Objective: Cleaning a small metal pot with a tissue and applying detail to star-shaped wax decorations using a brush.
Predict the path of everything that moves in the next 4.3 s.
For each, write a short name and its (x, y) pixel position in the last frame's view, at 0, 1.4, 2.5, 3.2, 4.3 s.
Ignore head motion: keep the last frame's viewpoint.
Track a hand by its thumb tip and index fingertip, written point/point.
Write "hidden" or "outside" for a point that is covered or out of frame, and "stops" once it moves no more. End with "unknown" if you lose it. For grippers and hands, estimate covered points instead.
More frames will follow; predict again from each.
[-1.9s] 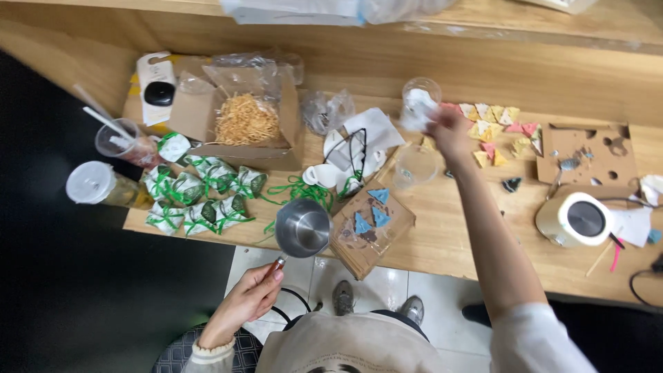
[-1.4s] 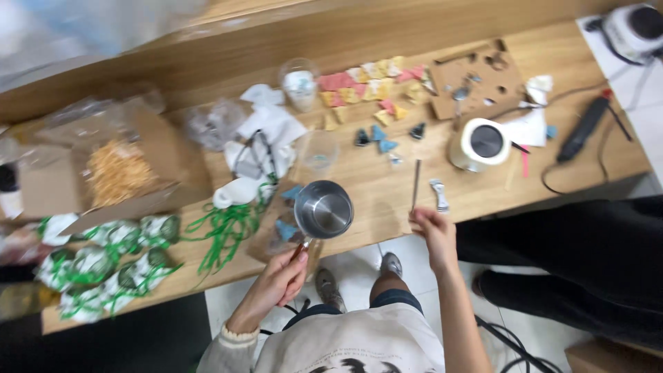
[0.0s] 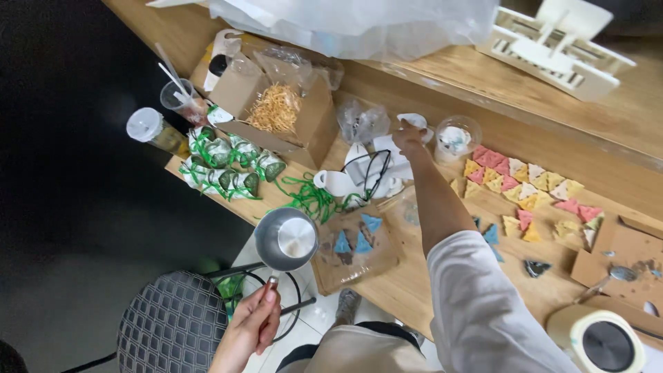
small metal pot with wooden handle: (286, 239) (529, 314) (549, 335) (551, 327) (467, 293)
crumpled white tissue: (414, 124) outside (657, 354) outside (533, 319)
left hand: (272, 287)/(274, 311) (481, 336)/(467, 349) (501, 354)/(488, 367) (504, 350)/(485, 363) (433, 325)/(421, 342)
right hand: (399, 136)/(403, 118) (583, 349)/(598, 335) (577, 343)/(594, 332) outside/(626, 372) (532, 319)/(530, 309)

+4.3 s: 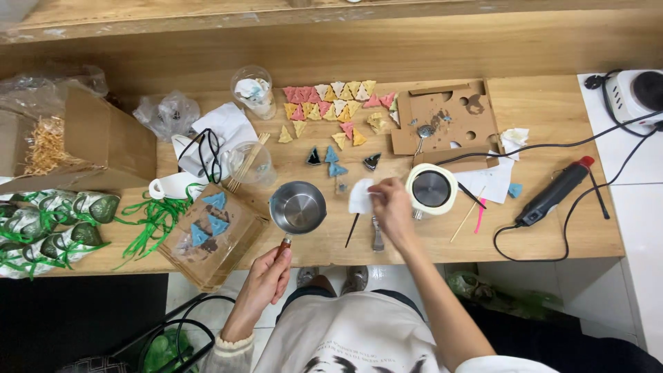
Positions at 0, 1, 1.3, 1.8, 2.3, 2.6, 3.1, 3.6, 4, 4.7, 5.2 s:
small metal pot with wooden handle: (297, 208) (435, 191) (445, 186) (446, 188) (441, 182) (435, 175) stops
crumpled white tissue: (360, 196) (318, 202) (318, 202) (318, 202) (318, 202) (318, 202) (311, 201) (317, 208) (310, 206) (280, 195) (276, 193)
left hand: (287, 252)/(287, 272) (410, 212)/(403, 223) (434, 221)/(431, 231) (444, 235)/(447, 238) (347, 221)/(350, 221) (345, 219)/(352, 203) (304, 224)/(304, 201) (310, 217)/(306, 214) (299, 218)/(294, 213) (293, 211)/(290, 189) (300, 212)/(301, 198)
right hand: (374, 197)/(369, 189) (482, 289)/(465, 301) (478, 299)/(460, 305) (461, 267)/(459, 259) (478, 241)/(480, 237) (448, 246)/(450, 243) (459, 250)/(481, 233) (407, 230)/(410, 227) (425, 205)/(409, 205) (415, 222)/(409, 222) (421, 221)/(412, 234)

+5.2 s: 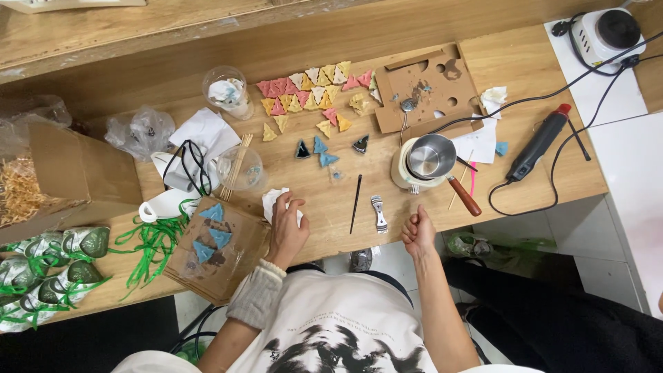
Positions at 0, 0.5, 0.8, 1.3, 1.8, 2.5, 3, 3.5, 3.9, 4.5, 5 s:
blue tree-shaped wax piece: (501, 148) (501, 148) (501, 148) (501, 148) (501, 148) (501, 148) (501, 148) (501, 148) (501, 148) (507, 141) (373, 208)
left hand: (304, 217)/(302, 203) (302, 222)/(300, 208) (300, 224)/(297, 212) (307, 225)/(304, 212) (320, 222)/(310, 232) (361, 253)/(363, 206) (362, 233)/(357, 219) (362, 224)/(358, 216) (319, 232)/(306, 219) (329, 254)/(317, 244) (342, 226)/(351, 210)
right hand: (422, 204)/(415, 219) (414, 201)/(405, 203) (406, 206)/(401, 208) (410, 206)/(406, 214) (398, 227)/(406, 231) (359, 193)/(322, 199) (356, 197)/(343, 213) (359, 203)/(351, 215) (513, 149)/(519, 141) (506, 152)/(514, 142) (369, 221)/(380, 203)

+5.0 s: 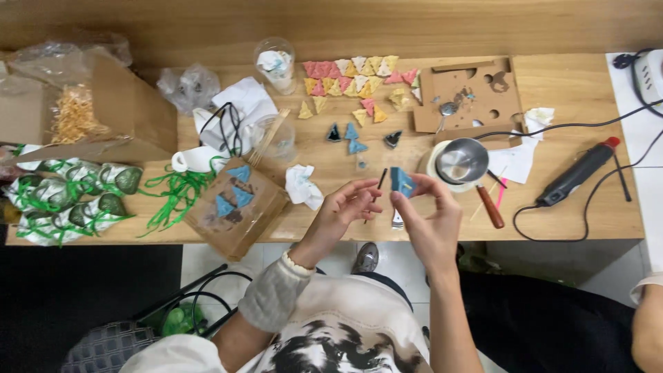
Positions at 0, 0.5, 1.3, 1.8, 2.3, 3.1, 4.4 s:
blue tree-shaped wax piece: (402, 182) (242, 216) (268, 180) (272, 167) (248, 155) (253, 175) (344, 156)
small metal scraper: (397, 218) (397, 218) (397, 218) (403, 203) (414, 201) (342, 148) (349, 152)
clear plastic cup with wax shavings: (272, 138) (272, 138) (272, 138) (272, 138) (272, 138) (312, 143) (333, 159)
left hand: (367, 195)/(378, 183) (238, 217)/(250, 206) (257, 180)/(267, 176) (259, 163)/(271, 162) (234, 154)/(241, 153) (239, 173)/(248, 170) (339, 149)/(349, 146)
right hand: (396, 195)/(410, 179) (239, 235)/(251, 200) (325, 255)/(339, 247) (393, 216)/(418, 209) (409, 212)/(416, 213) (339, 155)/(341, 163) (355, 161)/(356, 149)

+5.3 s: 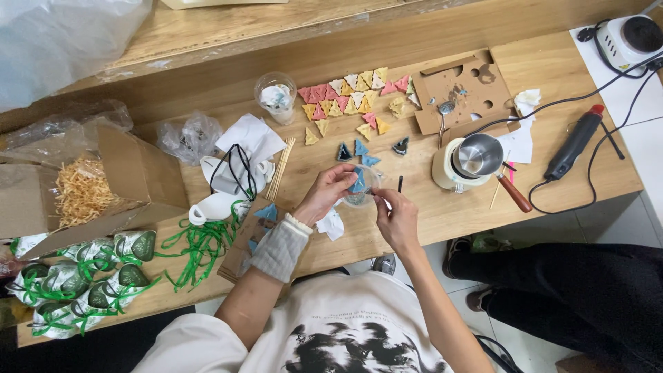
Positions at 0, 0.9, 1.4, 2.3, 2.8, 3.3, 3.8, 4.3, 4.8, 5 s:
small metal scraper: (373, 192) (368, 176) (369, 176) (364, 185) (365, 185) (360, 183) (360, 181) (359, 184) (359, 187) (364, 180)

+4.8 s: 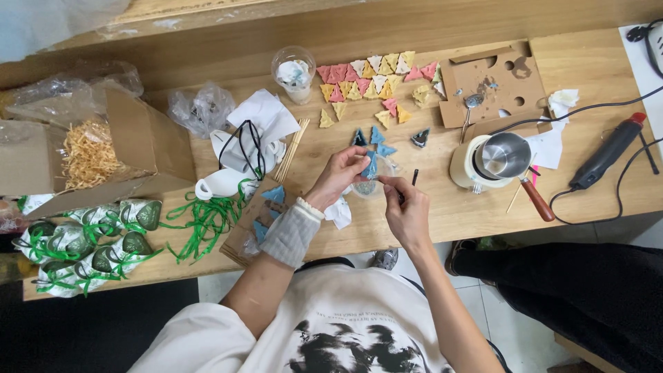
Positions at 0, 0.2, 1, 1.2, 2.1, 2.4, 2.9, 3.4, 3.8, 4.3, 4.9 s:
blue tree-shaped wax piece: (369, 167) (369, 165) (364, 166) (361, 164) (365, 166) (360, 165) (363, 159) (363, 161) (369, 156) (363, 151) (352, 171)
small metal scraper: (377, 178) (383, 172) (378, 161) (378, 161) (382, 161) (378, 180) (379, 173) (394, 173) (407, 178) (428, 190) (422, 201)
left hand: (366, 159)/(369, 156) (366, 159)/(369, 157) (361, 167)/(363, 154) (364, 174)/(364, 154) (368, 178)/(372, 158) (366, 177)/(369, 158) (367, 170)/(369, 153) (367, 167)/(370, 153) (370, 172)/(377, 157) (368, 162)/(365, 141) (340, 165)/(349, 162)
right hand: (389, 184)/(382, 177) (390, 182)/(384, 174) (394, 171)/(388, 165) (392, 171)/(387, 165) (394, 169)/(387, 164) (391, 184)/(384, 180) (393, 176)/(386, 174) (401, 182)/(394, 167) (416, 180)/(402, 171) (429, 196)/(433, 191) (401, 200)/(403, 192)

